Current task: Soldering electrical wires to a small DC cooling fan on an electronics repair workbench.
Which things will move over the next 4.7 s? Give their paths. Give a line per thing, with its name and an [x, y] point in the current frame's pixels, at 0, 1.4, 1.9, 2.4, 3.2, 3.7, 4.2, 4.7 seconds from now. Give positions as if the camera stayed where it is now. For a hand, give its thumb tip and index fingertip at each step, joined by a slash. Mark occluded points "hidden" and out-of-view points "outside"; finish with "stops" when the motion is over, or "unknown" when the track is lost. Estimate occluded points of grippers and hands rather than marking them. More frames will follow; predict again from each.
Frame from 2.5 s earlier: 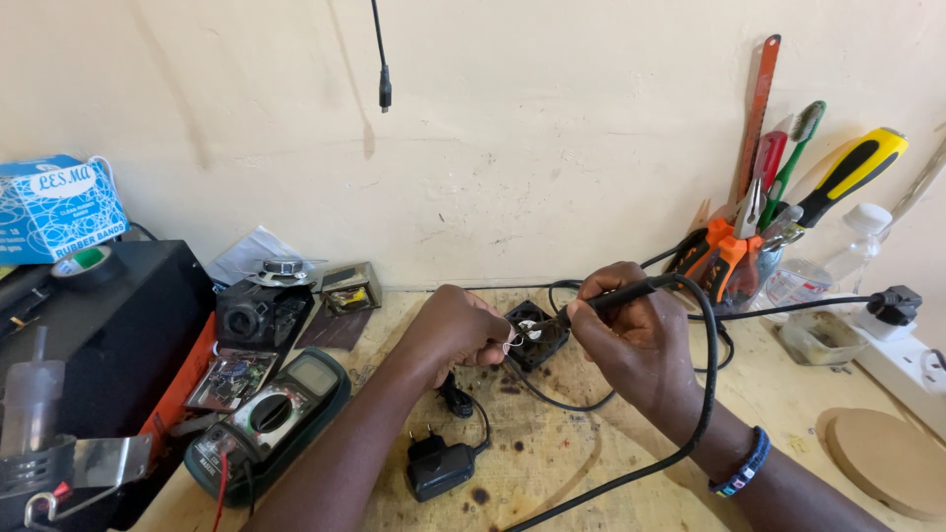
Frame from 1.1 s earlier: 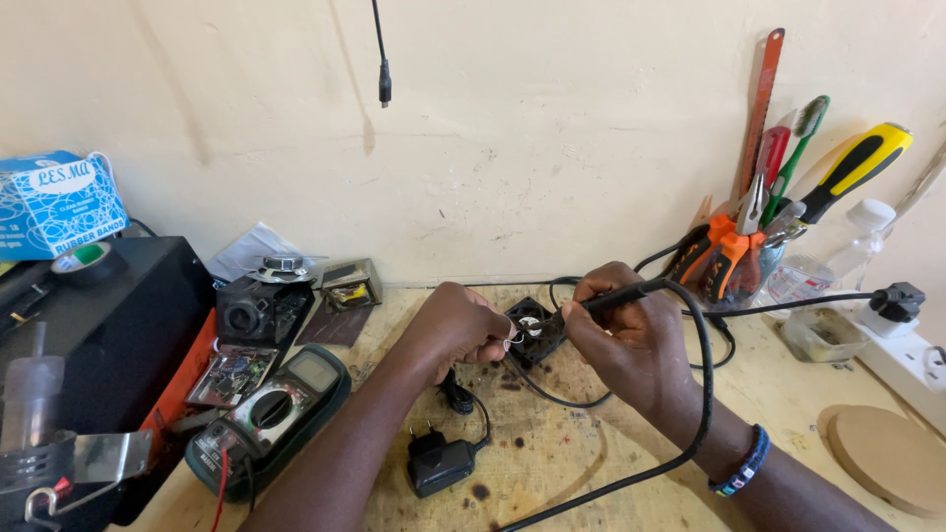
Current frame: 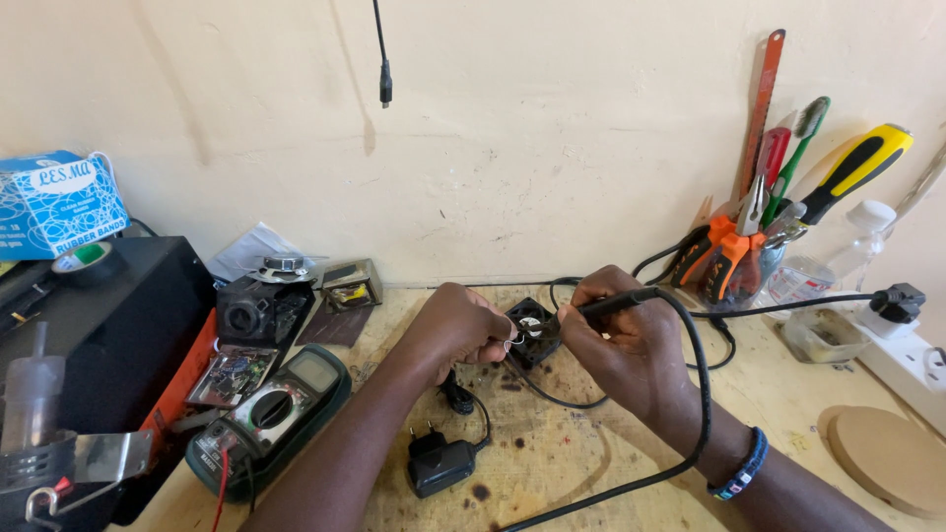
black corded soldering iron: [593, 310] [606, 302] [607, 301] [611, 287] [230, 339] [208, 357] stops
black USB cable with white wire ends: [579, 405] [583, 406] [584, 406] [582, 405] [619, 352] [619, 355] [624, 358] [653, 352]
left hand: [513, 329]/[507, 331] [512, 330]/[508, 332] [514, 330]/[509, 332] [514, 331]/[511, 330] [524, 327]/[527, 333] [516, 327]/[521, 344] [529, 329]/[518, 348] [528, 330]/[515, 349]
right hand: [568, 307]/[577, 313] [588, 297]/[597, 299] [590, 296]/[601, 299] [590, 278]/[600, 281] [208, 333]/[193, 313] [671, 297]/[652, 293] [741, 358]/[708, 358] [911, 298]/[872, 277]

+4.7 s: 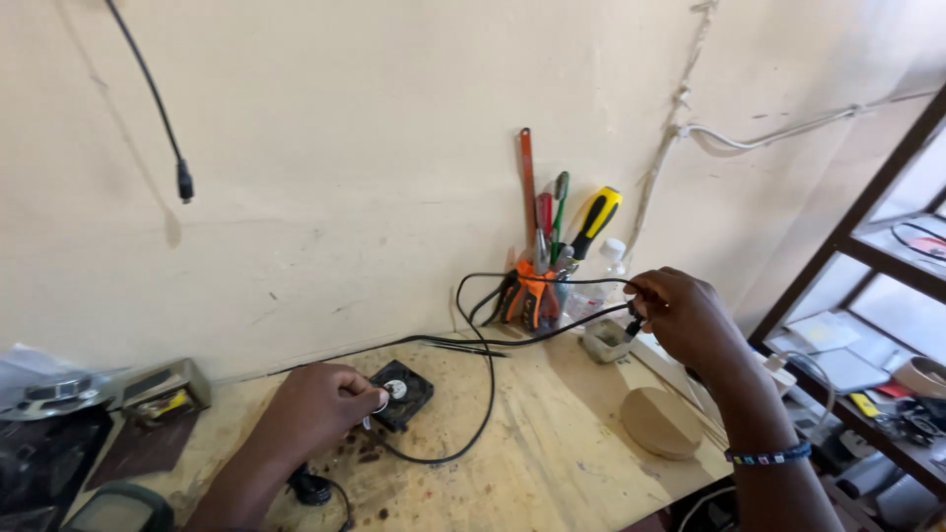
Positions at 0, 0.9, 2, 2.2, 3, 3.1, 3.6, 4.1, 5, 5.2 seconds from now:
small black DC cooling fan: [398, 393] [398, 393] [395, 395] [391, 390] [390, 352] [391, 351] [393, 346] [378, 335] [384, 341] [385, 341]
black USB cable with white wire ends: [492, 384] [500, 382] [465, 432] stops
left hand: [385, 390]/[376, 413] [380, 391]/[373, 407] [366, 377]/[364, 394] [367, 378]/[362, 398] [347, 357]/[353, 361] [347, 356]/[352, 360] [350, 349]/[353, 354] [349, 352]/[348, 329] [357, 354]/[357, 335] [356, 353]/[358, 334]
right hand: [649, 302]/[627, 291] [734, 321]/[714, 323] [451, 364]/[439, 355] [420, 392]/[411, 377] [418, 341]/[410, 321] [418, 339]/[410, 319] [419, 335]/[413, 317] [417, 305]/[402, 342] [412, 315]/[401, 341] [411, 313]/[401, 344]

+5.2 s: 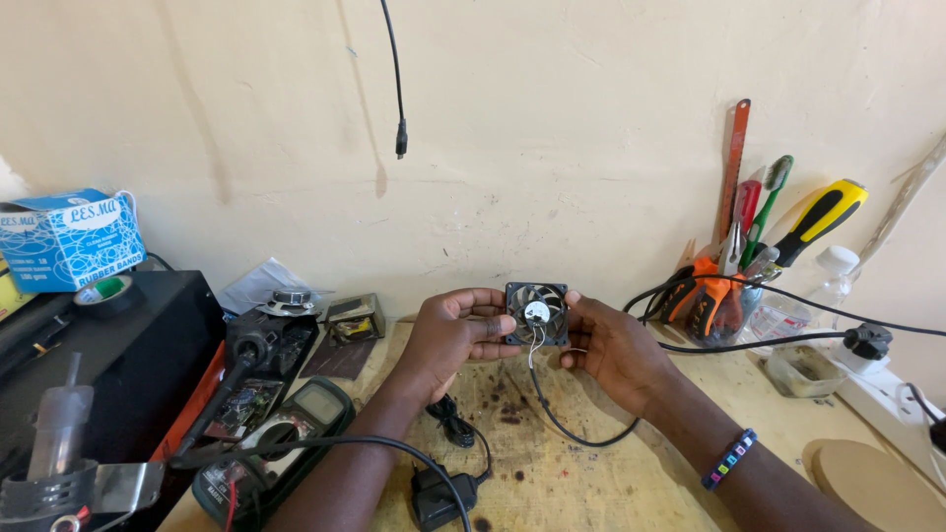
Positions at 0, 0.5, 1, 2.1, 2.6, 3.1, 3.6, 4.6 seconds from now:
small black DC cooling fan: [537, 313] [537, 313] [534, 321] [534, 355] [532, 361] stops
black USB cable with white wire ends: [633, 427] [633, 427] [633, 427] [644, 392] [646, 395] [645, 395] [647, 391] [577, 406]
left hand: [509, 319]/[511, 302] [512, 319]/[512, 303] [510, 326]/[508, 313] [516, 346]/[513, 347] [516, 350]/[512, 346] [517, 351]/[513, 344] [515, 348]/[511, 342] [529, 382]/[521, 363]
right hand: [567, 291]/[550, 320] [568, 289]/[553, 320] [573, 298]/[568, 318] outside [938, 405]/outside [939, 396]/outside [837, 356]/[826, 357] [492, 313]/[481, 311]

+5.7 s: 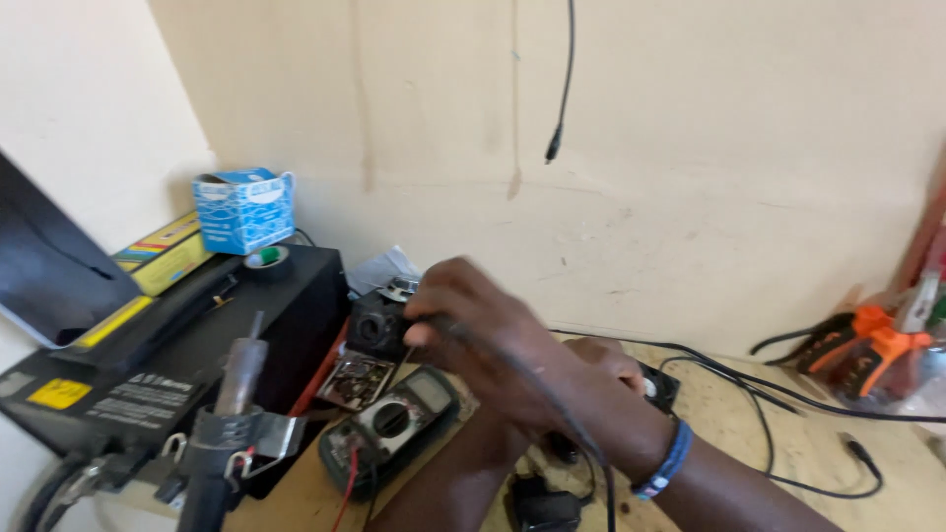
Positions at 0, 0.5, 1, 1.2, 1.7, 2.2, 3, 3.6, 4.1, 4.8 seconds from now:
black corded soldering iron: [451, 331] [770, 314] [733, 342] [731, 343] [720, 348] [719, 350] [716, 347] [711, 344] [705, 344] [702, 345]
black USB cable with white wire ends: [767, 436] [837, 457] [863, 487] [857, 482] [870, 482] [860, 482] [837, 486] stops
left hand: [595, 374]/[604, 364] [628, 414]/[627, 411] [644, 412]/[638, 418] [644, 412]/[634, 418] [644, 406]/[633, 415] [646, 409]/[630, 413] stops
right hand: [442, 326]/[430, 305] [759, 293]/[739, 310] [715, 325]/[701, 338] [713, 326]/[696, 339] [704, 333]/[691, 346] [706, 333]/[694, 349] [693, 329]/[690, 345] [684, 325]/[689, 336] [674, 329]/[686, 337] [671, 334]/[686, 341]

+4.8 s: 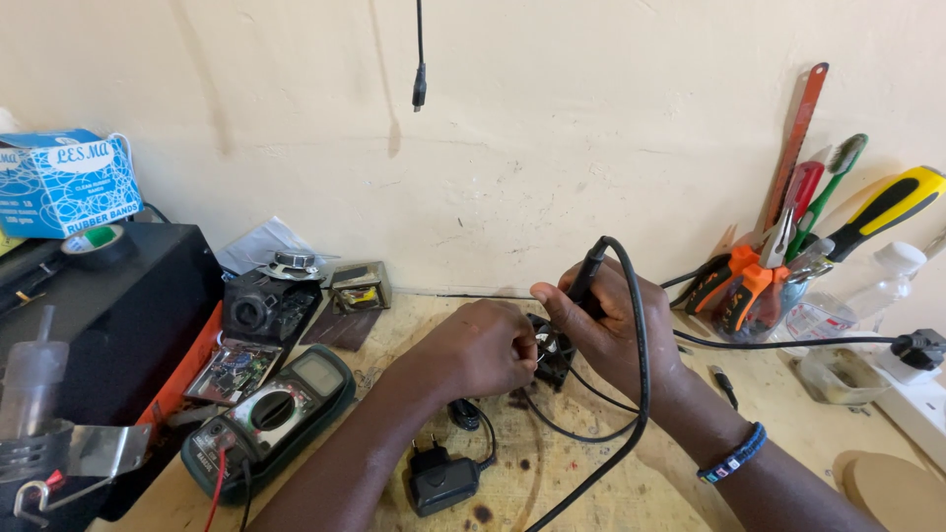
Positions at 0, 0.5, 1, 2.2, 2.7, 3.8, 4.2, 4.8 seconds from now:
black corded soldering iron: [576, 293] [572, 297] [570, 299] [584, 290] [588, 286] [593, 283] [624, 266] [638, 257]
black USB cable with white wire ends: [627, 427] [627, 427] [627, 426] [624, 430] [628, 424] [629, 425] [635, 421] [652, 390]
right hand: [544, 284]/[561, 289] [541, 291]/[559, 296] [534, 295]/[558, 300] [554, 271]/[568, 288] [563, 261]/[573, 282] [568, 254]/[576, 279] [618, 235]/[606, 262] [621, 257]/[631, 251]

